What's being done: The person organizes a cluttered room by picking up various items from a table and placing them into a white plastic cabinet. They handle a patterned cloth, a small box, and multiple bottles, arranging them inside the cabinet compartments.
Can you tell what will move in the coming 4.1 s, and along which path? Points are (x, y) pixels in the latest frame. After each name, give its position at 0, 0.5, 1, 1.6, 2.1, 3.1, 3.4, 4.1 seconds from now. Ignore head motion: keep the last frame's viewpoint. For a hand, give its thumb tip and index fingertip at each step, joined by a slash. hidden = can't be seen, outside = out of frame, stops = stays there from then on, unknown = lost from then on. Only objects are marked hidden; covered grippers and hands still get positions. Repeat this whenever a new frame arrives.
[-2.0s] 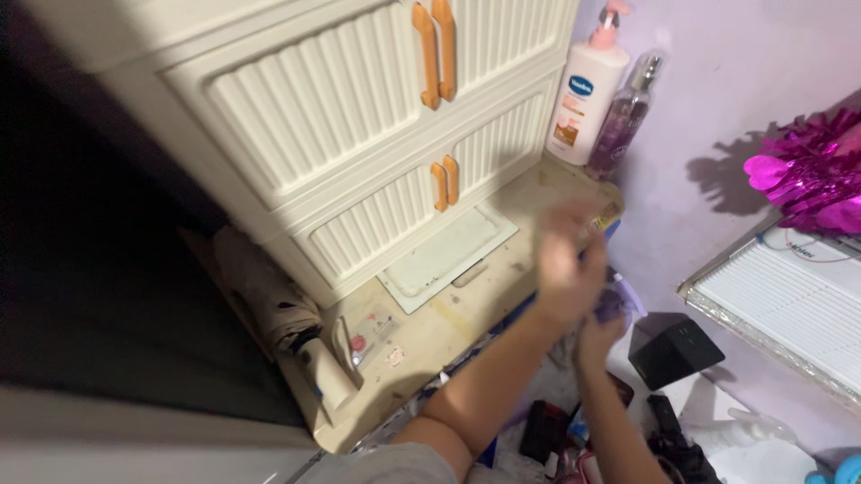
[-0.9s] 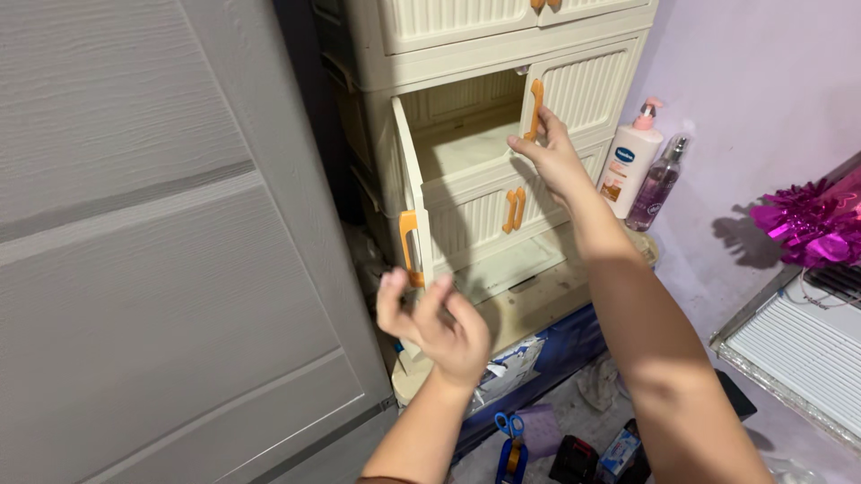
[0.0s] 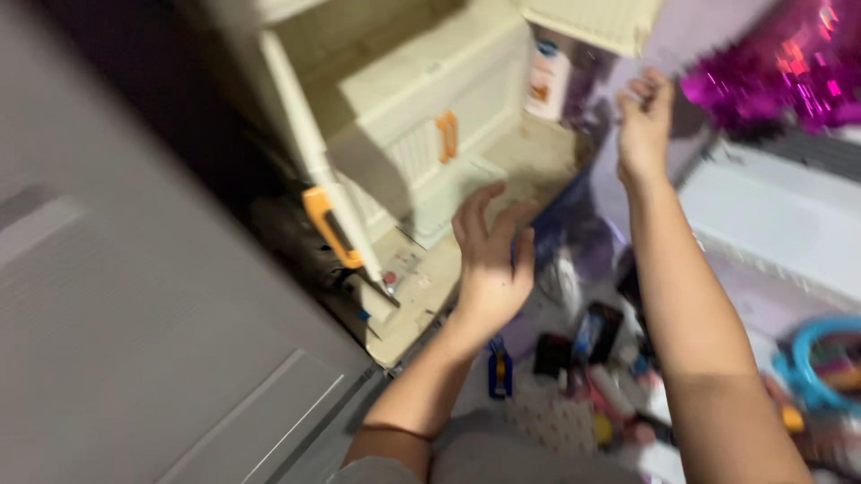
orange bottle: hidden (808, 418) (808, 418) (808, 418) (808, 418) (643, 146) outside outside
green bottle: hidden (781, 387) (781, 387) hidden hidden (712, 359) (654, 257) (575, 122)
magenta bottle with black cap: hidden (781, 411) (781, 411) (788, 412) (794, 412) (725, 386) (676, 279) (591, 127)
left hand: (523, 236)/(529, 205) (622, 297)/(632, 280) (692, 423)/(702, 411) (779, 423)/(786, 384) (780, 431)/(778, 412) (630, 163)/(610, 131) (460, 4)/outside outside
right hand: (622, 99)/(639, 79) (629, 415)/(627, 403) outside/(750, 483) outside (749, 439)/(811, 421) (686, 376)/(697, 351) (641, 276)/(641, 245) (573, 131)/(563, 108)

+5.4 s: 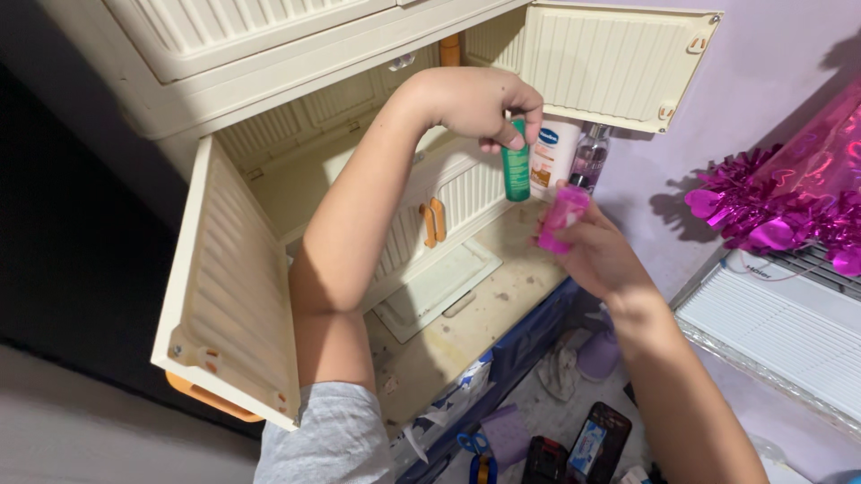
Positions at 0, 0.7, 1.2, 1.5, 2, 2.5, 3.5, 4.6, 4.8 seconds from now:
green bottle: (515, 161) (486, 100) (482, 92) (480, 88) (477, 82) hidden hidden hidden hidden
magenta bottle with black cap: (562, 219) (506, 84) (478, 76) (475, 69) hidden hidden hidden hidden hidden
left hand: (516, 147)/(526, 143) (480, 66)/(487, 58) (470, 26)/(465, 3) (461, 17)/outside (468, 45)/(461, 22) (605, 235)/(612, 227) outside outside outside
right hand: (561, 229)/(556, 190) (542, 213)/(558, 173) (554, 227)/(551, 205) (558, 232)/(552, 215) (559, 249)/(551, 236) (640, 383)/(641, 368) outside outside outside

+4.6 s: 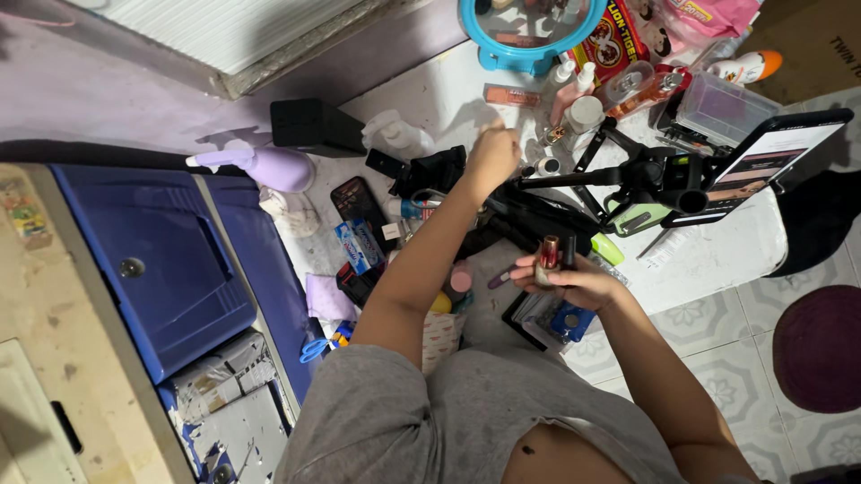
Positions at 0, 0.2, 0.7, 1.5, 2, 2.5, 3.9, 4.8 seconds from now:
nail polish with copper cap: (546, 259) (548, 253) (546, 251) (556, 237) (552, 225) hidden hidden hidden
dark nail polish with long black cap: (569, 253) (570, 245) (567, 245) (578, 233) (567, 232) (623, 241) (399, 202) (179, 256)
small clear bottle with black cap: hidden hidden hidden (518, 173) (542, 255) (601, 267) (379, 235) (166, 295)
small orange-red bottle: hidden hidden hidden (532, 168) (512, 224) hidden hidden hidden
small amber bottle with metallic cap: (553, 136) (553, 136) (553, 136) (553, 136) (553, 136) (573, 124) outside hidden
left hand: (518, 150)/(518, 144) (546, 155)/(555, 154) (552, 160)/(571, 169) (520, 167)/(546, 154) (526, 206)/(562, 186) (570, 154)/(573, 159) outside outside
right hand: (548, 275)/(522, 261) (550, 268)/(524, 253) (546, 263)/(523, 250) (556, 248)/(539, 229) (561, 263)/(529, 230) (616, 286)/(583, 243) (397, 244)/(351, 209) (180, 310)/(119, 271)

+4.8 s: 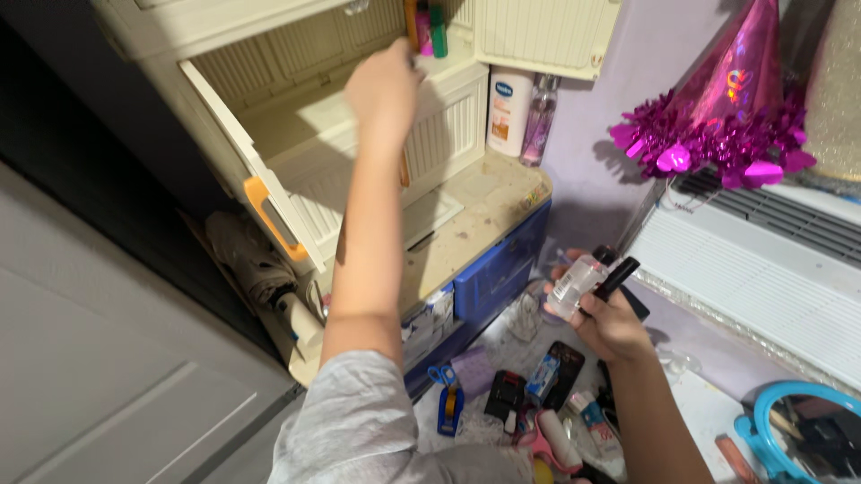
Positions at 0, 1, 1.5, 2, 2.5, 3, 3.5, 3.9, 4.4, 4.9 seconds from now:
nail polish with copper cap: hidden (540, 173) (526, 185) (499, 180) (470, 161) (447, 84) (400, 59) (373, 44) (385, 42) (393, 43)
dark nail polish with long black cap: (615, 280) (534, 160) (518, 172) (488, 171) (451, 148) (434, 75) (368, 19) (372, 28) (387, 29) (389, 21)
small clear bottle with black cap: (579, 282) (518, 200) (506, 211) (481, 206) (455, 183) (434, 105) (369, 52) (369, 56) (380, 46) (380, 46)
left hand: (417, 68)/(405, 59) (380, 7)/outside outside (360, 12)/(357, 6) (368, 14)/(369, 12) (366, 42)/(371, 44) (355, 22)/(360, 14) (362, 32)/(367, 36) (361, 54)/(362, 44) (361, 69)/(365, 58)
right hand: (585, 294)/(572, 254) (523, 211)/(519, 190) (509, 219)/(504, 200) (485, 215)/(479, 198) (459, 193)/(453, 182) (441, 112)/(440, 101) (369, 49)/(375, 30) (380, 61)/(392, 54) (395, 50)/(414, 43) (412, 53)/(430, 21)

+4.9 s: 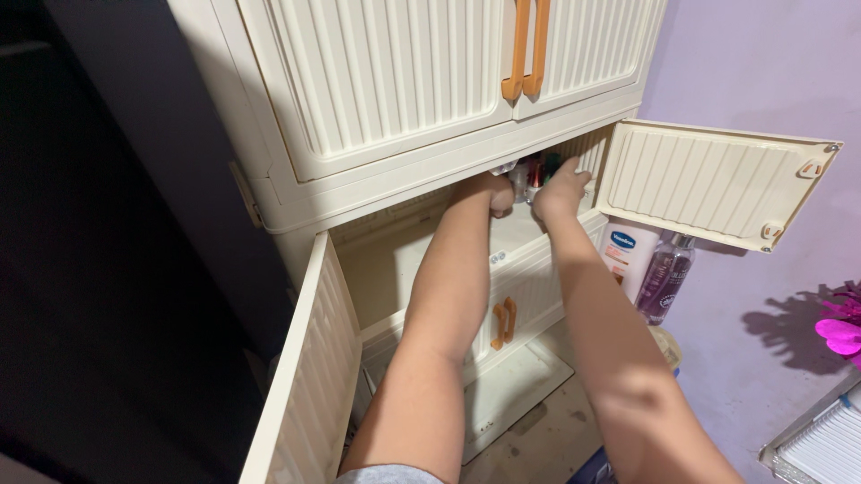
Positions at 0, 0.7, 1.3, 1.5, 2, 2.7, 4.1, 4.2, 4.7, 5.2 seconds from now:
dark nail polish with long black cap: (553, 169) (571, 166) (577, 181) stops
small orange-red bottle: hidden hidden hidden hidden hidden (579, 189) (557, 207) (545, 210) (554, 184) hidden
left hand: (499, 205)/(501, 191) (491, 188)/(491, 165) (498, 170)/(498, 160) (503, 149)/(498, 137) (534, 155)/(530, 144) (566, 202)/(562, 199) (547, 202)/(539, 204) (540, 188)/(532, 178) (541, 177)/(538, 173) (547, 171)/(543, 166)
right hand: (551, 186)/(579, 156) (561, 174)/(586, 161) (731, 379)/(737, 375) (699, 371)/(703, 361) (579, 305)/(580, 291) (565, 218)/(571, 224) (602, 334)/(595, 305) (576, 272)/(568, 241) (569, 226)/(553, 194) (563, 215)/(553, 199)

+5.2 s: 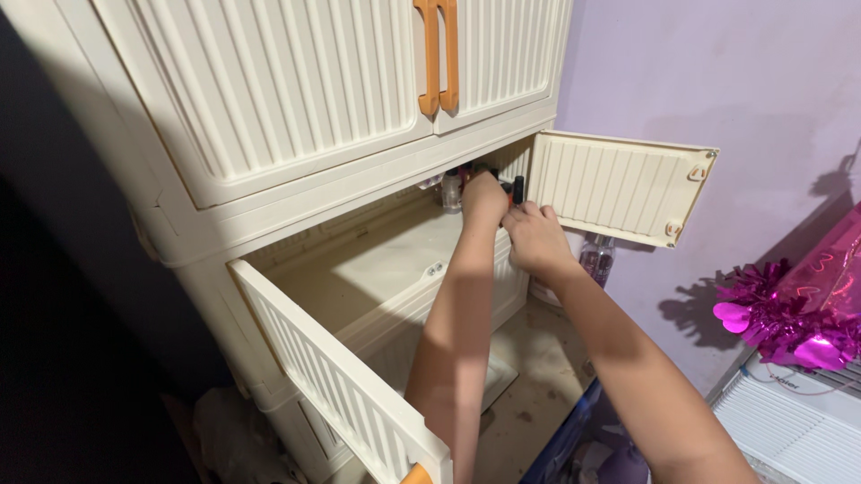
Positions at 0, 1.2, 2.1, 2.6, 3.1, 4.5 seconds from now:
left hand: (499, 194)/(495, 188) outside outside outside outside outside
right hand: (519, 241)/(508, 225) outside outside outside outside outside

